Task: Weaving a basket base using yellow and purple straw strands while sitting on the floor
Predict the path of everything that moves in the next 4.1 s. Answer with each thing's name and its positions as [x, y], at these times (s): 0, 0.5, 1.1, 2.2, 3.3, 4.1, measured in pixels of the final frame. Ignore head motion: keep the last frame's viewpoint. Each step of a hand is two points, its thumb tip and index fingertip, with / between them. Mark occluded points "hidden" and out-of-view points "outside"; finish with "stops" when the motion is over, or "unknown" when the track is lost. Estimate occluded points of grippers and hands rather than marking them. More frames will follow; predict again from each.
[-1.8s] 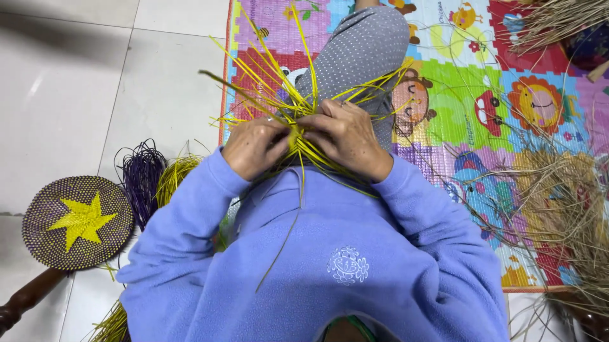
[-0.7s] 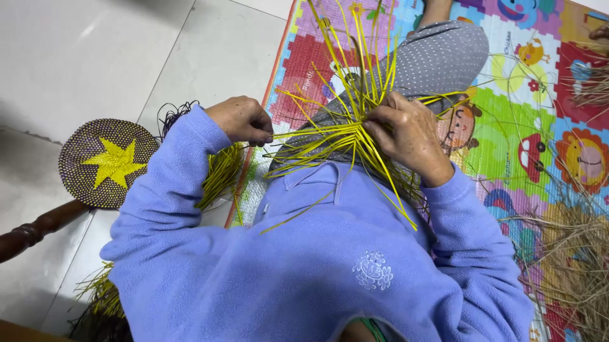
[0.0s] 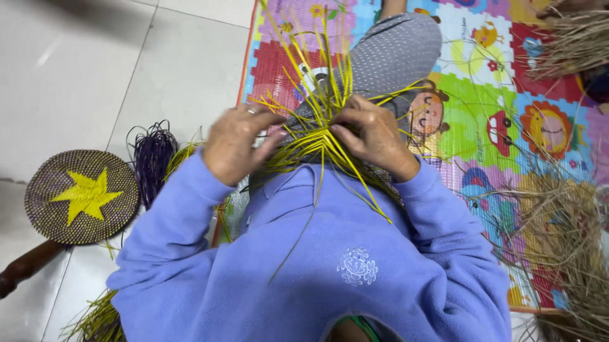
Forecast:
yellow woven straw basket base: [324, 133] [330, 127] [336, 131] [335, 127] [340, 130] [339, 125]
left hand: [280, 134]/[281, 123] [321, 132]/[321, 131] [323, 131]/[320, 129] [331, 142]/[330, 138] [334, 147]/[330, 142] [332, 123]/[329, 129]
right hand: [335, 130]/[335, 126] [343, 130]/[340, 125] [349, 143]/[353, 132] [341, 140]/[339, 135] [344, 134]/[342, 131] [335, 153]/[347, 147]

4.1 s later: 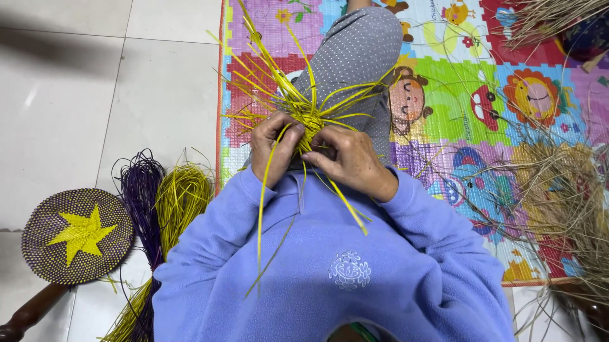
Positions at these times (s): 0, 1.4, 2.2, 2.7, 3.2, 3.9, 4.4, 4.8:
yellow woven straw basket base: [308, 127] [311, 117] [305, 116] [317, 116] [319, 121] [311, 121] stops
left hand: [301, 127]/[299, 133] [300, 117]/[297, 125] [293, 117]/[290, 128] [312, 125]/[309, 131] [317, 134]/[311, 134] [314, 134]/[305, 126] [315, 136]/[311, 128] [316, 135]/[311, 128]
right hand: [308, 155]/[319, 148] [438, 158]/[432, 172] [592, 114]/[589, 111] [479, 119]/[474, 110] [327, 136]/[328, 133] [321, 142]/[315, 122] [317, 139]/[313, 120] [316, 146]/[316, 122]

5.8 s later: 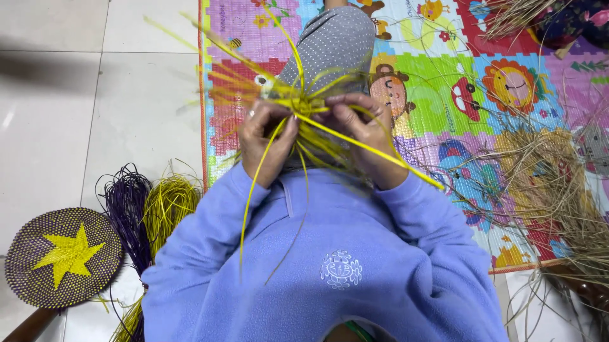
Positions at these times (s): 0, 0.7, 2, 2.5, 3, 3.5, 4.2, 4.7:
yellow woven straw basket base: [301, 106] [305, 121] stops
left hand: [296, 118]/[291, 117] [301, 140]/[297, 134] [294, 145]/[298, 141] [302, 149]/[306, 147] [297, 142]/[302, 143] [296, 142]/[300, 136] [293, 137]/[295, 132] [295, 139]/[296, 136]
right hand: [337, 109]/[331, 105] [296, 183]/[286, 172] [309, 146]/[305, 132] [306, 151]/[297, 143] [307, 148]/[305, 144] [308, 152]/[308, 149] [306, 158]/[307, 157] [306, 199]/[309, 201]

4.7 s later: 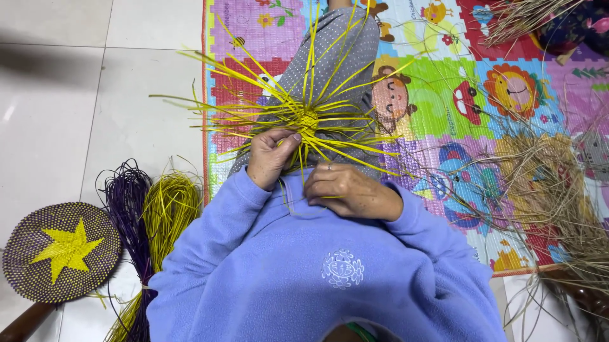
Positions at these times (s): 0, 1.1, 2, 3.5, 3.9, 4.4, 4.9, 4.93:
right hand: [307, 198]/[310, 201] [312, 139]/[308, 136] [305, 155]/[304, 149] [311, 141]/[306, 139] [307, 141]/[297, 131] [301, 131]/[301, 129] [305, 154]/[307, 153] [307, 158]/[309, 157]

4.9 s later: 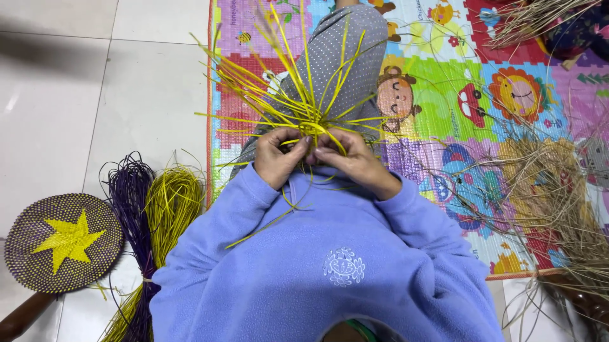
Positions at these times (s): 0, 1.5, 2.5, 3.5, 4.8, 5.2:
left hand: [310, 142]/[304, 141] [307, 140]/[300, 137] [297, 151]/[299, 150] [301, 146]/[301, 142] stops
right hand: [317, 155]/[319, 153] [293, 169]/[292, 167] [329, 246]/[312, 257] [311, 144]/[306, 138] stops

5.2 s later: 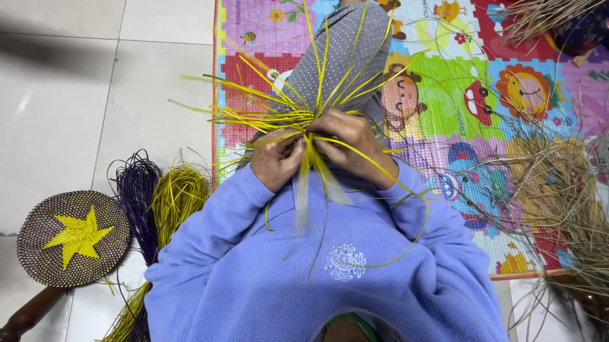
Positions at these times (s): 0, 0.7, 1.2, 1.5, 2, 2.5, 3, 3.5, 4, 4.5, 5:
yellow woven straw basket base: [310, 128] [309, 127] [311, 129] [311, 130] [307, 127] [311, 124] [317, 138] [308, 136] [307, 134] stops
left hand: [304, 139]/[303, 141] [309, 143]/[308, 143] [301, 134]/[301, 135] [303, 136]/[300, 135] [305, 136]/[301, 131] [308, 136]/[304, 135] [303, 149]/[303, 148] [290, 142]/[296, 143] [297, 150]/[297, 151] [299, 150]/[305, 144] [304, 151]/[306, 146]
right hand: [314, 137]/[307, 130] [312, 133]/[305, 131] [315, 145]/[323, 149] [320, 148]/[321, 146] [313, 137]/[305, 124] [301, 163]/[304, 153] [317, 234]/[280, 191] [317, 148]/[313, 138] [309, 149]/[305, 141] [308, 138]/[307, 138] [311, 140]/[304, 135]

